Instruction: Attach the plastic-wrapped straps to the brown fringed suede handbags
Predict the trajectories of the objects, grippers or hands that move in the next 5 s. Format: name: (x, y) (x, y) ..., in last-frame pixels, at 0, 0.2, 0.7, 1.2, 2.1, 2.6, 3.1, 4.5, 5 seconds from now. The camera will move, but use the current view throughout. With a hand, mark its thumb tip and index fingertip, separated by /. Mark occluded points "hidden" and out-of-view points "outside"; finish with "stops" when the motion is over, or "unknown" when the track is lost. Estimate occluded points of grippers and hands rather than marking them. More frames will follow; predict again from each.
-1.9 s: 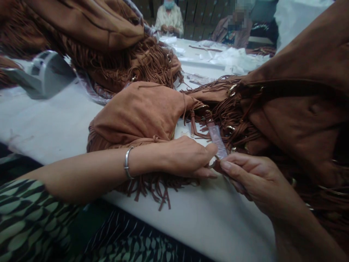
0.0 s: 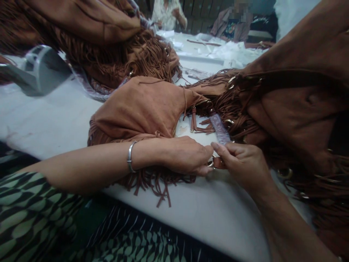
brown fringed suede handbag: (139, 120) (139, 121) (138, 122) (142, 122) (141, 126) (128, 102) outside stops
plastic-wrapped brown strap: (219, 132) (221, 131) (219, 132) (223, 131) (236, 151) (264, 94) hidden hidden hidden
brown fringed suede handbag: (311, 51) (311, 51) (311, 51) (311, 51) (311, 51) (311, 51) (311, 51) (145, 145) (163, 118)
left hand: (208, 169)/(202, 158) (209, 169)/(202, 159) (213, 168)/(201, 157) (208, 177)/(203, 167) (164, 173)/(166, 166) (118, 8)/outside (254, 12)/(238, 9) (247, 38)/(225, 56) (203, 127)/(199, 121)

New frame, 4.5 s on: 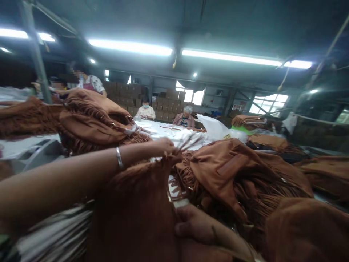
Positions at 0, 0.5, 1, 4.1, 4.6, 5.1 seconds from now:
brown fringed suede handbag: (134, 218) (141, 192) (143, 195) outside (135, 256) (129, 257)
plastic-wrapped brown strap: hidden (164, 145) (166, 148) (204, 211) (222, 232) (223, 232)
left hand: (179, 154)/(173, 157) (172, 195)/(169, 189) (173, 191)/(170, 189) unknown
right hand: (182, 235)/(176, 237) (174, 147)/(176, 151) (166, 153)/(168, 153) (189, 184)/(188, 189) (176, 212)/(177, 214) (183, 189)/(180, 194)

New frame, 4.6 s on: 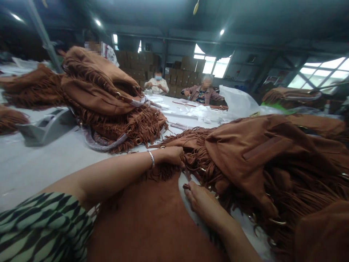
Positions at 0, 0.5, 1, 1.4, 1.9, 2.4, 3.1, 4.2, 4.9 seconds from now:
brown fringed suede handbag: (145, 222) (136, 227) (136, 235) (132, 237) (140, 228) (143, 230) (136, 241) (139, 237) (142, 253)
plastic-wrapped brown strap: (240, 222) (242, 224) (256, 239) (250, 233) (224, 225) (228, 221) (247, 236) (258, 247) (260, 256)
left hand: (184, 167)/(182, 159) (179, 159)/(178, 164) (183, 165)/(182, 169) (186, 139)/(188, 134) (203, 186)/(193, 181) (200, 186)/(191, 179) (201, 201)/(190, 186) (199, 185)/(190, 180) (200, 203)/(191, 190)
right hand: (187, 191)/(187, 194) (196, 171)/(192, 175) (201, 172)/(202, 170) (203, 171)/(204, 170) (208, 171)/(206, 168) (210, 170)/(208, 184) (202, 174)/(207, 184) (205, 175)/(203, 181) (203, 178)/(209, 196)

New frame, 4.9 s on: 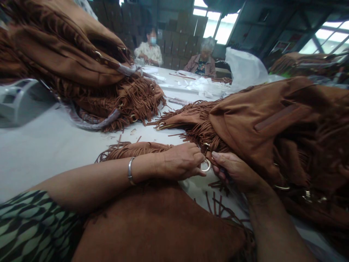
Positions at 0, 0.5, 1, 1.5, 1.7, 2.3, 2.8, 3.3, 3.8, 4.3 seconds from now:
plastic-wrapped brown strap: (273, 222) (268, 219) (263, 211) (259, 205) (257, 205) (254, 205) (255, 205) (250, 201) (246, 209) (236, 203)
left hand: (207, 177)/(197, 164) (204, 180)/(196, 167) (201, 180)/(196, 169) (196, 181)/(191, 174) (196, 182)/(189, 176) (196, 180)/(190, 172) (197, 181)/(192, 172) (193, 187)/(188, 178) (190, 190)/(187, 180) (194, 179)/(189, 165)
right hand: (211, 152)/(215, 169) (206, 154)/(213, 173) (204, 157)/(212, 177) (201, 160)/(210, 181) (200, 160)/(208, 181) (199, 159)/(207, 179) (201, 160)/(209, 181) (202, 166)/(212, 188) (203, 174)/(214, 197) (199, 173)/(209, 193)

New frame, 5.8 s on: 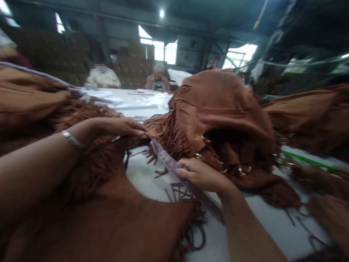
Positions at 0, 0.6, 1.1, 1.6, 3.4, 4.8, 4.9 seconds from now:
brown fringed suede handbag: (104, 207) (107, 235) (107, 235) (107, 235) (107, 235) (107, 226) (107, 227)
plastic-wrapped brown strap: (185, 178) (187, 195) (174, 185) (168, 171) (163, 147) (182, 157) (181, 157)
left hand: (147, 134)/(150, 134) (176, 188)/(158, 205) (175, 184)/(181, 184) unknown
right hand: (173, 172)/(179, 174) (166, 157)/(166, 161) (168, 153)/(168, 159) (165, 156)/(165, 156) (150, 185)/(145, 187) (185, 156)/(182, 168) (185, 154)/(180, 165)

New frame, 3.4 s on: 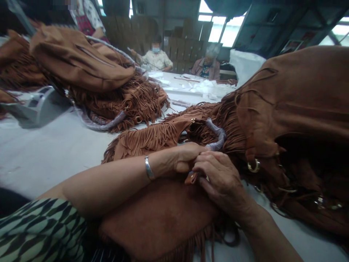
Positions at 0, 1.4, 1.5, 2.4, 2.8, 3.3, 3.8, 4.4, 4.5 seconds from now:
brown fringed suede handbag: (158, 193) (153, 187) (152, 188) (147, 181) (146, 182) (145, 184) stops
plastic-wrapped brown strap: (219, 140) (255, 158) (253, 157) (223, 141) (219, 142) (217, 141) (214, 141) stops
left hand: (209, 150)/(209, 156) (257, 217)/(239, 211) (251, 218)/(238, 210) (221, 166)/(217, 159) (208, 144)/(217, 157) (202, 136)/(210, 158) (203, 137)/(211, 162) (212, 159)/(219, 167) (211, 160)/(218, 166)
right hand: (198, 172)/(193, 172) (264, 158)/(247, 170) (264, 156)/(245, 166) (235, 152)/(233, 157) (239, 149)/(240, 170) (233, 150)/(230, 167) (225, 153)/(225, 170) (216, 161)/(217, 159) (217, 160)/(218, 160)

